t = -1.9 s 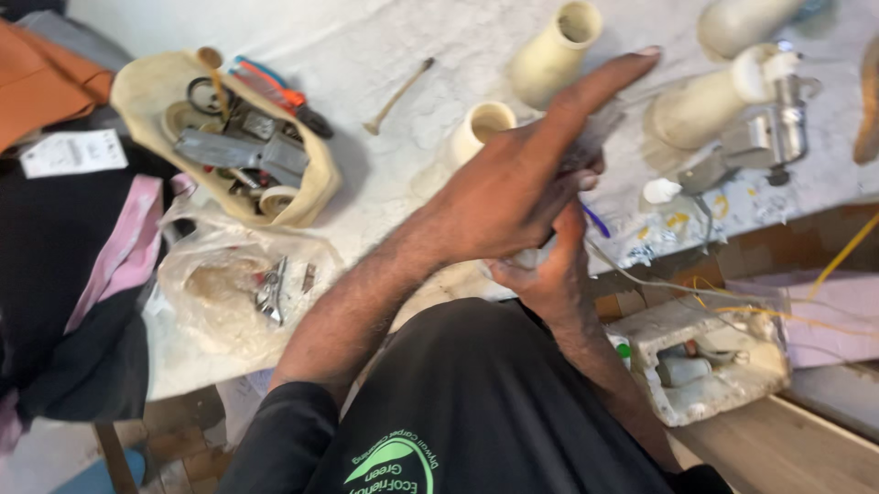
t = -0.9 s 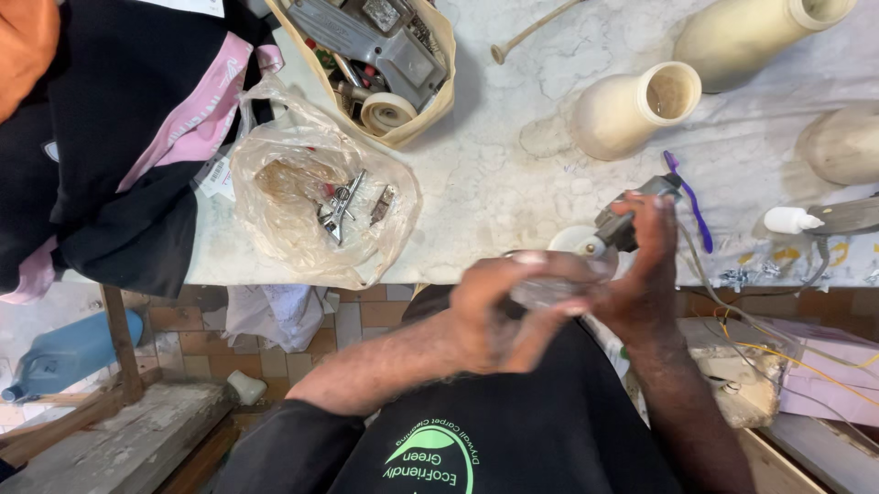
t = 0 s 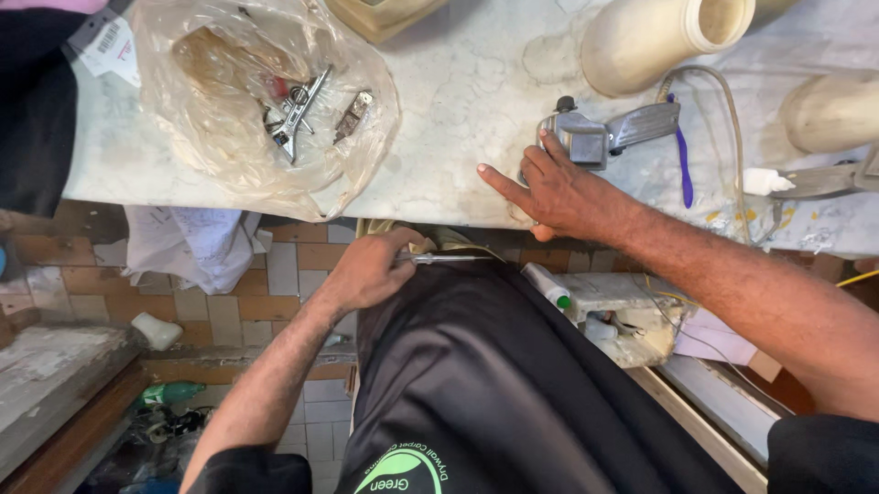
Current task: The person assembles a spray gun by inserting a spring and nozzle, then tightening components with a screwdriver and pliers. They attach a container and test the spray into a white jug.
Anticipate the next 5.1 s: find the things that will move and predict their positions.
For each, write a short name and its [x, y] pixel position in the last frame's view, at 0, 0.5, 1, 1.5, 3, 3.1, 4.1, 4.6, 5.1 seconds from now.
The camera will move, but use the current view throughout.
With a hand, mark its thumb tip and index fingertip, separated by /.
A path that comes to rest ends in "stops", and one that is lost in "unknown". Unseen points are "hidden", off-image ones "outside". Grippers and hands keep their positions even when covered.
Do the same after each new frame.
grey metal spray gun: [585, 140] [562, 139] [563, 141] [564, 142] [567, 136] stops
clear-handled screwdriver: [437, 258] [450, 218] [446, 214] [449, 212] [452, 211] stops
left hand: [410, 260]/[418, 236] [433, 222]/[435, 216] [431, 219]/[433, 215] [432, 214]/[434, 215] [438, 219]/[440, 205] [438, 219]/[440, 205] [445, 216]/[443, 205] stops
right hand: [545, 239]/[487, 165] [531, 242]/[469, 168] [529, 245]/[471, 171] [528, 241]/[473, 171] [531, 238]/[476, 169] stops

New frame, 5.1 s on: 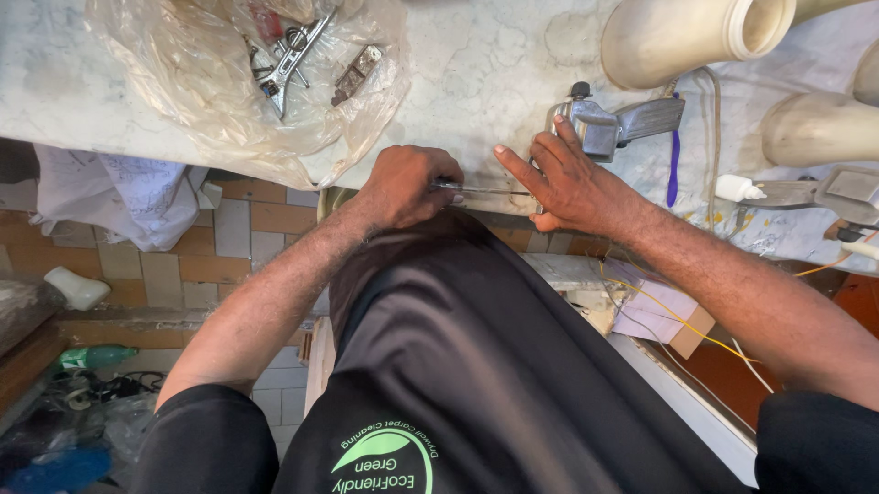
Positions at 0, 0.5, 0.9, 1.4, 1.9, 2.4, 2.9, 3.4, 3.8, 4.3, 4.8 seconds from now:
grey metal spray gun: [596, 129] [598, 129] [607, 131] [618, 130] [621, 134] [617, 136] [621, 135] [764, 182] [740, 202] [720, 187] [720, 189]
clear-handled screwdriver: [463, 188] [452, 185] [457, 156] [451, 142] [451, 142] [447, 136] [444, 135] [451, 111] [475, 117] stops
left hand: [458, 201]/[458, 183] [448, 197]/[448, 183] [454, 181]/[444, 154] [511, 225]/[525, 179] [499, 195]/[506, 167] [430, 154]/[427, 128] [439, 152]/[424, 132] [449, 132]/[438, 112] [473, 141]/[471, 122] stops
right hand: [537, 230]/[501, 151] [542, 234]/[505, 152] [545, 236]/[511, 149] [538, 221]/[533, 126] [532, 207]/[554, 132] [519, 202]/[551, 129] [528, 188]/[552, 130] [861, 210]/[848, 161] outside/[829, 181] [867, 179]/[790, 151] [870, 176]/[797, 147]

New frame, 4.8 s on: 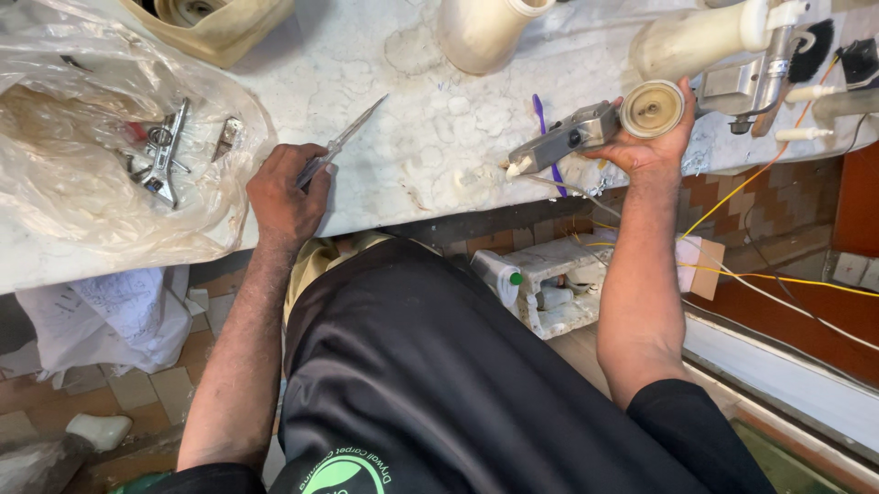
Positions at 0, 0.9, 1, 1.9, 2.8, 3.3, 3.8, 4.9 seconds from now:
grey metal spray gun: [591, 129] [457, 140] [453, 139] [464, 129] [469, 129] [470, 128] [464, 133] [471, 128]
clear-handled screwdriver: [334, 147] [319, 218] [310, 211] [335, 180] [338, 174] [339, 172] [338, 173] [346, 181]
left hand: [328, 168]/[322, 154] [299, 229]/[300, 214] [295, 215]/[295, 210] [320, 167]/[293, 189] [327, 172]/[329, 170] [318, 167]/[328, 149] [317, 179]/[309, 163] [328, 178]/[322, 194]
right hand: [698, 69]/[638, 68] [405, 215]/[401, 160] [404, 215]/[398, 160] [407, 206]/[407, 150] [414, 202]/[411, 150] [414, 200]/[411, 146] [406, 210]/[403, 150] [413, 201]/[410, 146]

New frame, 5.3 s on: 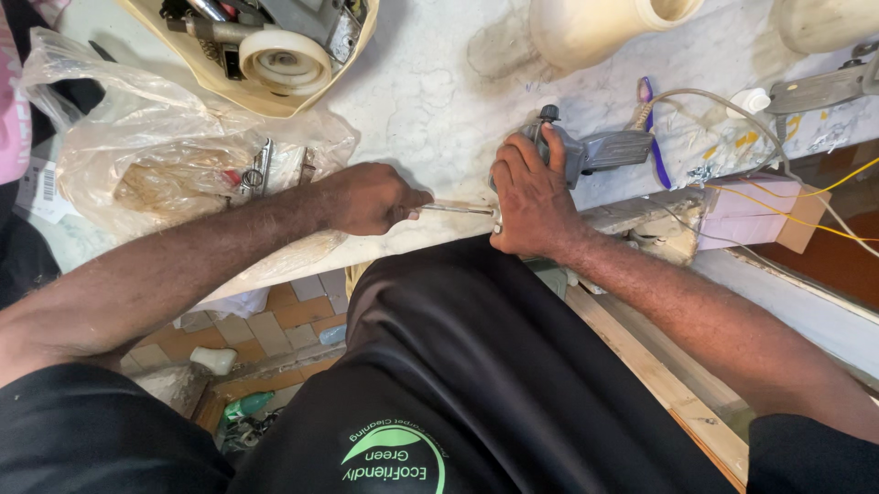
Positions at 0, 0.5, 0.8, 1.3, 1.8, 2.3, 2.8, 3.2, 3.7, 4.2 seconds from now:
grey metal spray gun: [570, 152] [568, 149] [567, 155] [563, 158] [566, 152] [564, 154] [563, 155] [566, 151] [564, 159] [568, 172]
clear-handled screwdriver: [429, 207] [439, 206] [436, 215] [425, 222] [430, 213] [440, 210] [433, 213] [442, 213] [442, 214] [394, 204]
left hand: [410, 214]/[430, 198] [402, 207]/[438, 186] [399, 215]/[436, 200] [415, 235]/[446, 218] [422, 224]/[454, 209] [411, 220]/[457, 209] [420, 215]/[454, 209] [411, 226]/[454, 209] [420, 224]/[457, 208] [377, 247]/[389, 202]
right hand: [501, 226]/[499, 174] [503, 228]/[498, 175] [502, 236]/[496, 183] [500, 237]/[495, 182] [498, 236]/[495, 176] [498, 237]/[492, 180] [496, 237]/[492, 179] [499, 231]/[495, 175] [497, 238]/[494, 183] [491, 261]/[508, 168]

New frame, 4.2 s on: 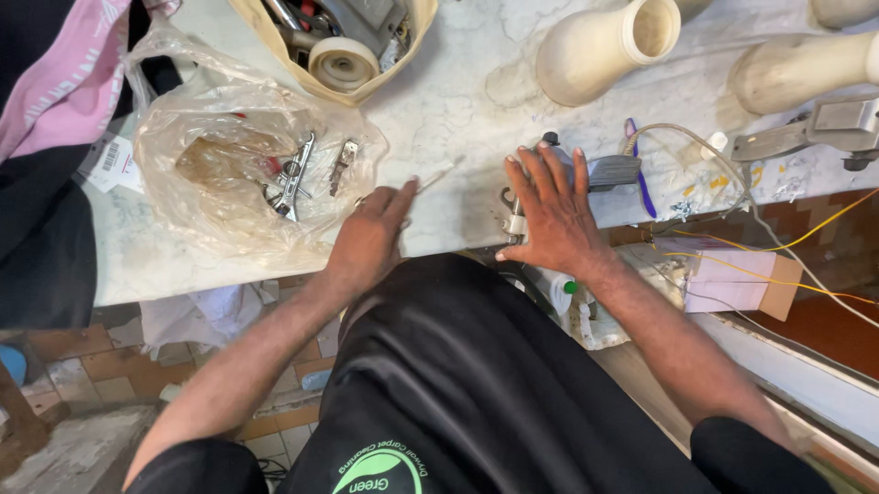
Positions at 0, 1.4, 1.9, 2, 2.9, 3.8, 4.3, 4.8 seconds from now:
grey metal spray gun: [571, 170] [632, 213] [617, 221] [614, 219] [571, 192] stops
clear-handled screwdriver: [420, 188] [584, 335] [599, 344] [606, 347] [528, 238] [540, 193] [532, 198] [528, 212]
left hand: [401, 228]/[417, 184] [504, 299]/[512, 281] [509, 294]/[510, 298] [512, 294]/[512, 300] [466, 252]/[483, 247] [457, 257]/[492, 240] [453, 245]/[492, 236] [463, 247]/[492, 240]
right hand: [501, 253]/[520, 165] [634, 254]/[598, 242] [615, 256]/[584, 249] [613, 256]/[582, 249] [549, 218]/[532, 215] stops

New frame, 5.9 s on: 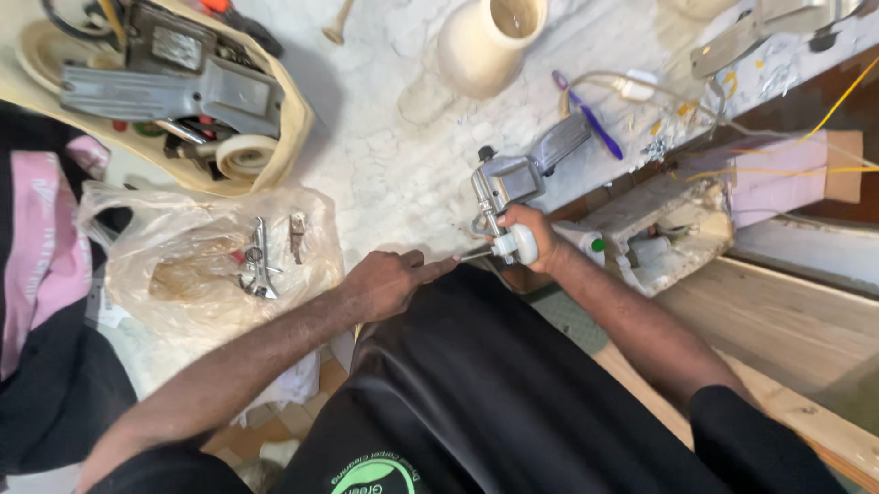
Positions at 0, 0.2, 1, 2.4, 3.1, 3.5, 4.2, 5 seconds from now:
grey metal spray gun: [512, 181] [506, 183] [508, 175] [597, 142] [595, 139] [594, 137] [578, 141] [579, 150]
clear-handled screwdriver: [448, 262] [402, 226] [400, 158] stops
thin beige suction tube: [341, 18] [341, 18] [341, 18] [371, 78] [394, 149] [440, 161] [485, 158] [490, 137]
left hand: [416, 282]/[456, 256] [392, 257]/[409, 213] [498, 240]/[458, 183] [400, 110]/[388, 124] [419, 186]/[410, 192] [469, 195]/[455, 203] [478, 196]/[473, 208] [496, 161]/[491, 178]
right hand: [501, 212]/[486, 216] [491, 206]/[474, 211] [546, 202]/[548, 148] [604, 124]/[577, 152] [610, 126]/[584, 164] [609, 123]/[574, 163] [599, 118]/[568, 152] [575, 146]/[550, 177]

